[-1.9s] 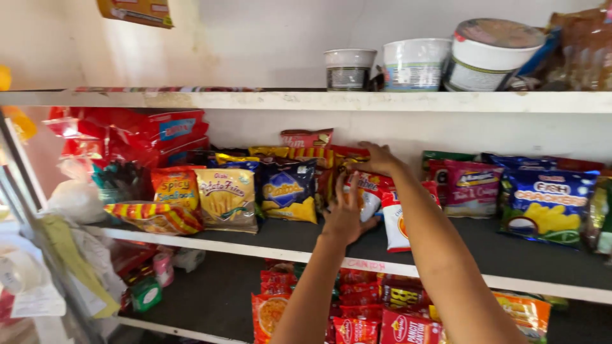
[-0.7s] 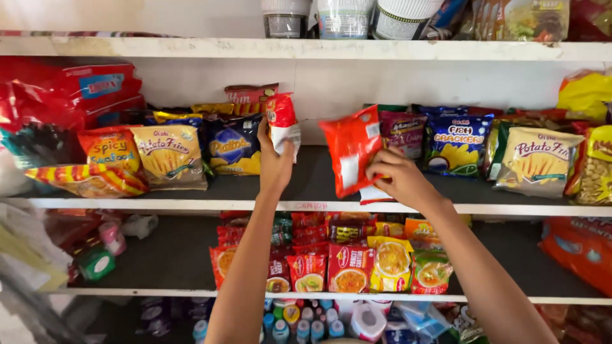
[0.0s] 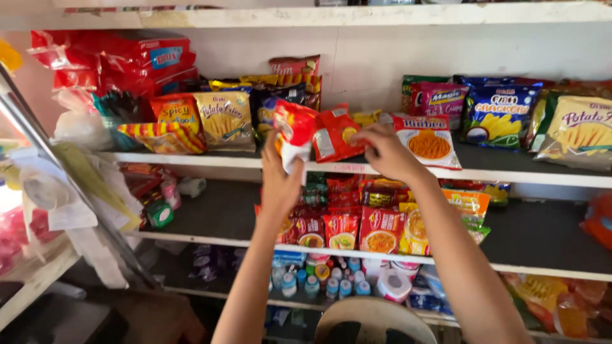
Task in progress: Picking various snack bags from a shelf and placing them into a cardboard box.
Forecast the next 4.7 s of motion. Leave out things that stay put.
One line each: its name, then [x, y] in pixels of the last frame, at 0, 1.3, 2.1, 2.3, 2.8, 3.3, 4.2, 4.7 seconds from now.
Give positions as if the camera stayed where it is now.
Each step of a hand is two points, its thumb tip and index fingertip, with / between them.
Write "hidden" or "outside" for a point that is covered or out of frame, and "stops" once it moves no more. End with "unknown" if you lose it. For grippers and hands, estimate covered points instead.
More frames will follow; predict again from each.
red and white Rinbee snack bag: [295, 134] [409, 306] [408, 288] stops
red and white Rinbee snack bag: [427, 141] [427, 141] [427, 141] [427, 141] [427, 141] [423, 144] [322, 324] [317, 315]
red Spicy Seafood Curls bag: [335, 135] hidden hidden hidden [390, 123] [390, 123] hidden hidden
left hand: [299, 157]/[275, 128] [387, 329]/[385, 311] [384, 327]/[378, 298] [389, 300]/[384, 269] [421, 163]/[419, 124] [407, 171]/[380, 145] outside/[313, 343] [319, 340]/[316, 322]
right hand: [363, 157]/[353, 143] [415, 312]/[426, 305] [402, 318]/[400, 295] [399, 301]/[393, 278] [447, 138]/[475, 109] [443, 174]/[459, 170] [331, 331]/[333, 325] [330, 328]/[338, 324]

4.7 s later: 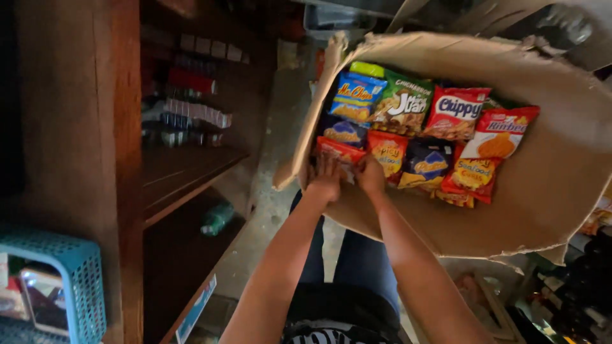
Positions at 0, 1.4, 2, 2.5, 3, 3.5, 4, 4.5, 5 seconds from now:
red and white Rinbee snack bag: [340, 156] hidden hidden [324, 169] stops
red Spicy Seafood Curls bag: hidden hidden hidden [461, 226] [368, 180] [367, 174] [365, 248] stops

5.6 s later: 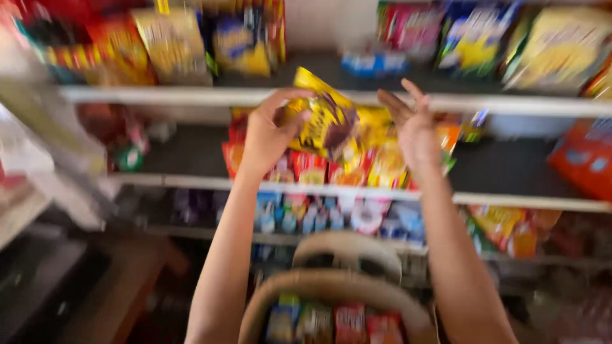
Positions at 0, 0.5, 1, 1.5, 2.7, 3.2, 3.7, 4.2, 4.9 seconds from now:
yellow Pillows snack bag: [325, 117] [340, 276] [338, 303] [333, 299] hidden hidden hidden [324, 330] [324, 330]
blue Mr. Chips bag: [374, 64] [374, 64] [374, 64] [374, 64] [374, 64] [355, 78] [400, 192] [349, 290] [347, 310]
left hand: [304, 110]/[304, 90] [328, 267]/[330, 251] [324, 336]/[320, 323] [318, 317]/[321, 308] [356, 131]/[359, 99] [352, 143]/[359, 111] [339, 170]/[371, 170] [348, 298]/[344, 284] [337, 326]/[343, 316]
right hand: [424, 97]/[409, 81] [342, 275]/[340, 267] [341, 300]/[341, 292] [342, 310]/[335, 299] [386, 114]/[379, 96] [365, 107]/[358, 91] [410, 160]/[406, 154] [353, 288]/[356, 266] [356, 302]/[353, 294]

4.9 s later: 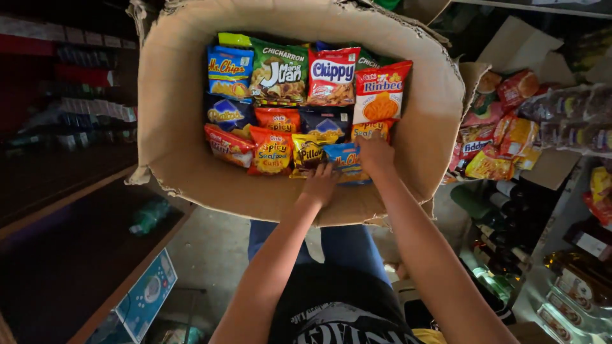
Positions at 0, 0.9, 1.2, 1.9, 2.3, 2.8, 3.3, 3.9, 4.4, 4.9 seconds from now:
blue Mr. Chips bag: [347, 163] [345, 198] stops
dark red Nagaraya nut bag: hidden hidden hidden hidden hidden [443, 131] [385, 132] hidden hidden hidden

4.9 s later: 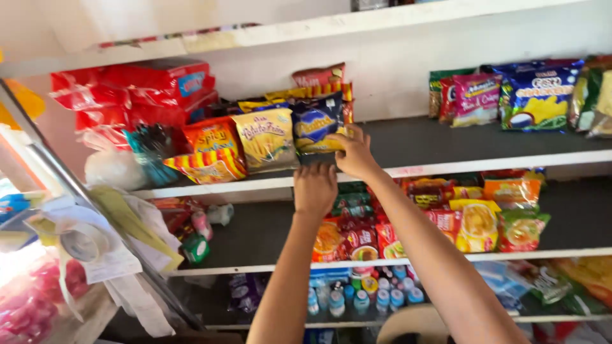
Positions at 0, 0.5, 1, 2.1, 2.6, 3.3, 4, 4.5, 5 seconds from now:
dark blue Piattos bag: [318, 124] [355, 126] [403, 301] outside hidden hidden hidden hidden outside
brown Mang Juan chicharron bag: hidden [325, 126] [325, 126] [325, 126] [325, 126] [325, 126] [325, 140] [328, 147] [417, 207]
red-yellow striped Oishi cracker bag: [325, 92] [325, 92] [325, 92] [325, 92] [325, 92] [325, 92] [332, 110] [372, 159] [383, 138]
left hand: [333, 168]/[327, 168] [326, 174]/[314, 159] [396, 311]/[375, 292] outside/[394, 343] [392, 238]/[388, 208] [338, 174]/[317, 138] [345, 169]/[299, 131] [339, 156]/[303, 128] [424, 235]/[374, 189]
right hand: [338, 153]/[328, 136] [380, 149]/[371, 135] [436, 318]/[427, 312] outside/[405, 343] [400, 239]/[393, 216] [327, 112]/[356, 84] [337, 112]/[337, 111] [396, 150]/[395, 129] [392, 234]/[421, 192]

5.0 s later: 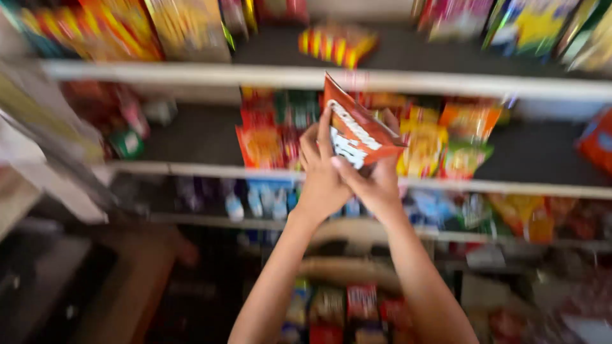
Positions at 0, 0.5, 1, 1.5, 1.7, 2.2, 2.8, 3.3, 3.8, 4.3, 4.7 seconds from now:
brown Mang Juan chicharron bag: [356, 132] [340, 281] [333, 275] [334, 283] stops
red-yellow striped Oishi cracker bag: [337, 44] hidden hidden hidden hidden [339, 36] [359, 30] [307, 250] [306, 274] [300, 262] [290, 293]
left hand: [368, 168]/[318, 110] [337, 289]/[325, 277] [324, 289]/[317, 266] [327, 269]/[324, 245] [330, 224]/[329, 199] [347, 107]/[327, 62] [329, 117]/[320, 75] [305, 265]/[295, 238] [310, 321]/[305, 304] [304, 309]/[298, 289] [304, 249]/[298, 221]
right hand: [333, 164]/[372, 119] [349, 280]/[355, 270] [344, 295]/[333, 275] [335, 270]/[330, 248] [334, 226]/[332, 202] [354, 65]/[361, 26] [369, 81]/[368, 55] [327, 262]/[340, 240] [314, 284]/[324, 269] [306, 288]/[298, 271] [310, 240]/[304, 226]

